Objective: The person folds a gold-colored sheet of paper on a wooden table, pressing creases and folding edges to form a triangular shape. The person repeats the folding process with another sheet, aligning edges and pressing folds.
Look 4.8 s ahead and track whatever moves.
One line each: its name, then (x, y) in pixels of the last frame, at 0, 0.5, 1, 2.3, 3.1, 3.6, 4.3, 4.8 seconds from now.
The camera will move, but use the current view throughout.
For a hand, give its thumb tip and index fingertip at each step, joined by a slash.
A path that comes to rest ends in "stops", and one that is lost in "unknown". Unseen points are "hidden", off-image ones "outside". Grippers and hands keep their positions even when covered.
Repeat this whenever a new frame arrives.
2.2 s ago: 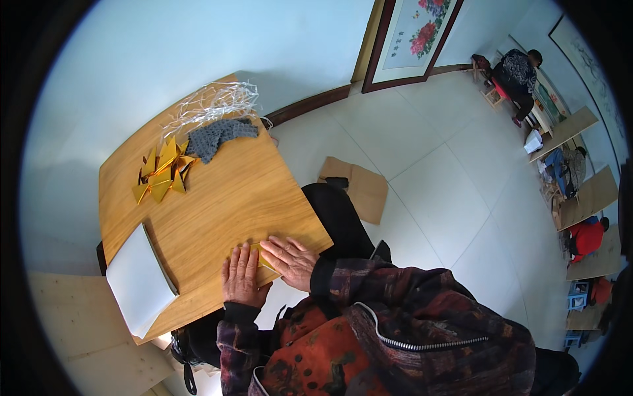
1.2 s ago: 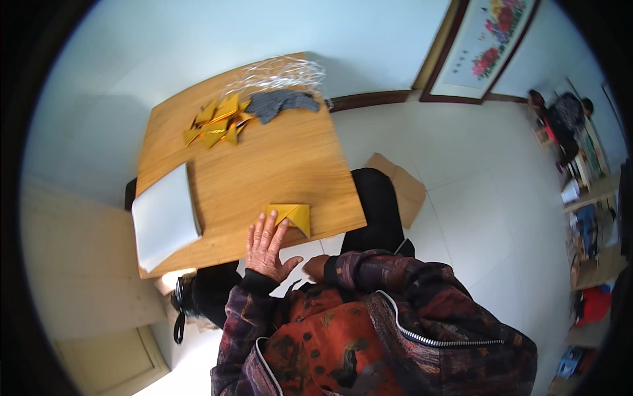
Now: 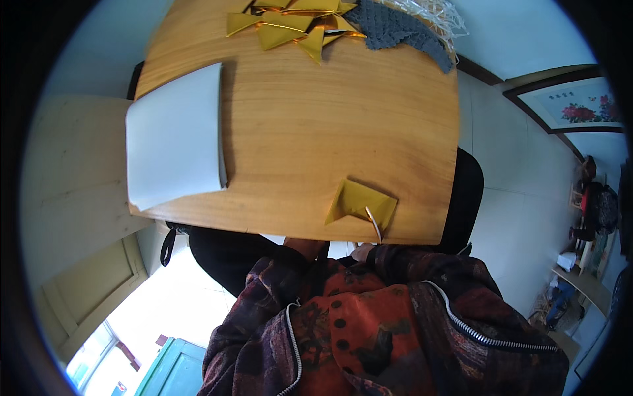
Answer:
small folded gold paper: (363, 205) (363, 205) (363, 195) (366, 196) (368, 195) (358, 193) (347, 178) (344, 175)
left hand: (325, 241)/(326, 227) (320, 248)/(322, 240) (352, 213)/(351, 176) (371, 232)/(370, 186) (362, 226)/(379, 192) (359, 233)/(372, 194) (330, 226)/(339, 191) (330, 222)/(336, 183)
right hand: (349, 270)/(354, 265) (349, 255)/(348, 246) (378, 228)/(384, 192) (381, 231)/(373, 203) (375, 248)/(369, 219) (363, 243)/(367, 190) (365, 232)/(363, 191) (365, 224)/(360, 191)

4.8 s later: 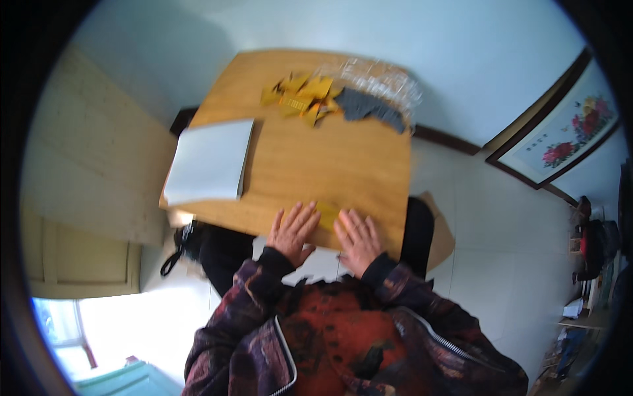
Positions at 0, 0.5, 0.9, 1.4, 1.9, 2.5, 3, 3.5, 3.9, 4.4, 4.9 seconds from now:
small folded gold paper: (327, 216) (333, 231) (332, 85) (311, 68) stops
gold foil sheet with white back: (210, 160) (210, 160) (210, 160) (210, 160) (211, 161) (214, 159) (258, 177) (335, 200) (336, 211) (338, 207) (338, 205)
left hand: (312, 250)/(317, 213) (304, 240)/(303, 221) (295, 225)/(293, 215) (246, 187)/(223, 169) (245, 202)/(229, 173) (236, 191)/(230, 183) (292, 208)/(292, 208) (352, 258)/(361, 240) (289, 252)/(291, 246) (284, 206)/(284, 211) (285, 201)/(277, 207)
right hand: (341, 256)/(336, 223) (350, 236)/(349, 228) (346, 93)/(338, 98) (336, 187)/(334, 185) (335, 199)/(332, 194) (333, 197)/(330, 192) (340, 200)/(337, 193) (381, 245)/(373, 236) (388, 244)/(387, 241) (388, 208)/(394, 212) (387, 204)/(390, 199)

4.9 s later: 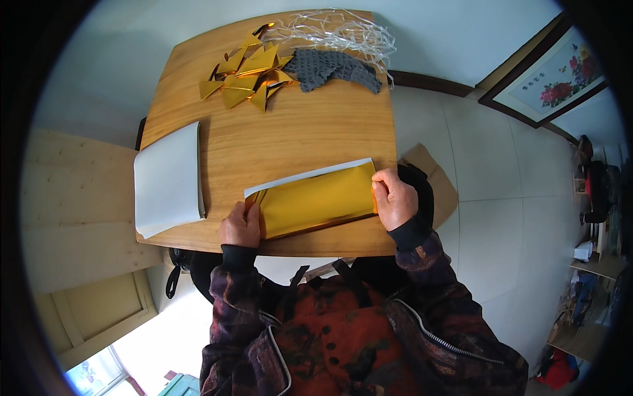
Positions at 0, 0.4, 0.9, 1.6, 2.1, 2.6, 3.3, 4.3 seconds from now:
right hand: (375, 184)/(376, 177) (375, 184)/(373, 173) (374, 185)/(372, 170) (382, 181)/(376, 168) (380, 181)/(374, 168) (376, 184)/(372, 170) (376, 183)/(372, 166) (380, 180)/(375, 164)

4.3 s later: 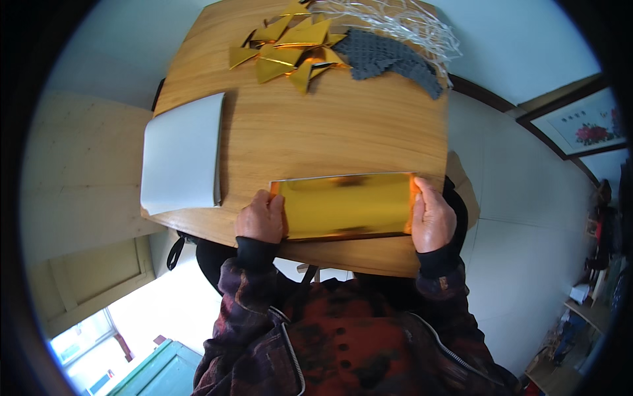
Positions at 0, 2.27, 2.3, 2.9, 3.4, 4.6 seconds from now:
left hand: (279, 196)/(272, 203) (277, 195)/(269, 204) (277, 195)/(269, 204) (281, 191)/(273, 198) (287, 188)/(279, 193) (285, 182)/(273, 189)
right hand: (420, 195)/(419, 178) (419, 197)/(417, 180) (419, 197)/(417, 180) (420, 194)/(420, 175) (418, 194)/(420, 179) (379, 209)/(419, 171)

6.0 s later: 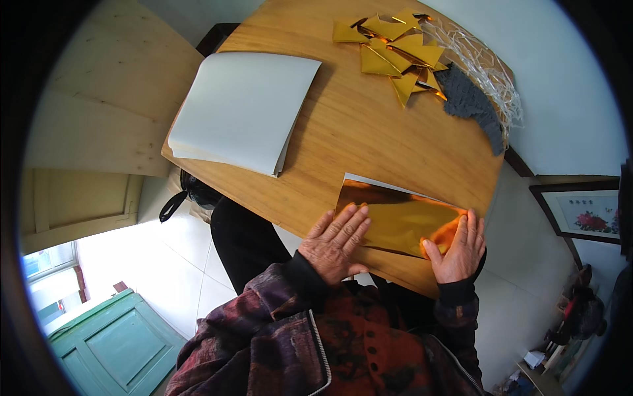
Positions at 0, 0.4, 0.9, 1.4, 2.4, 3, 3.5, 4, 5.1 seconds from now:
left hand: (366, 271)/(368, 218) (361, 230)/(365, 194) (352, 233)/(359, 199) (350, 222)/(366, 178) (331, 184)/(331, 180) (325, 177)/(318, 178) unknown
right hand: (427, 242)/(467, 215) (426, 244)/(467, 216) (419, 245)/(462, 216) (412, 240)/(457, 217) stops

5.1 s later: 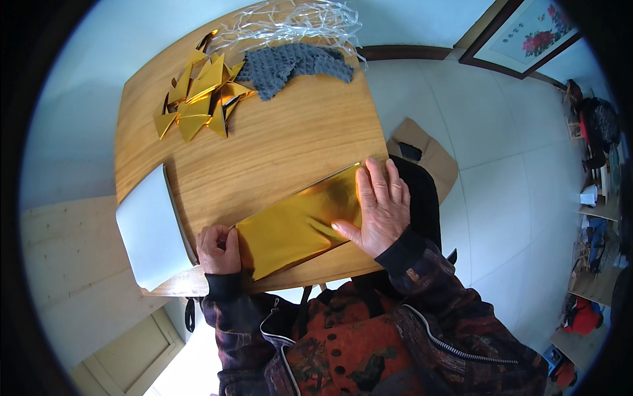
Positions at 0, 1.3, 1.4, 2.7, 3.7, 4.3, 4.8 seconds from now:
gold foil sheet with white back: (301, 221) (306, 214) (305, 214) (301, 216) (314, 209) (299, 220) (306, 206)
left hand: (231, 233)/(228, 234) (310, 278)/(271, 245) (304, 278)/(265, 246) (293, 284)/(278, 267) unknown
right hand: (342, 224)/(364, 170) (344, 207)/(364, 158) (343, 206)/(365, 159) (338, 207)/(362, 158) (350, 207)/(369, 158) (320, 235)/(334, 184) (297, 280)/(296, 231)

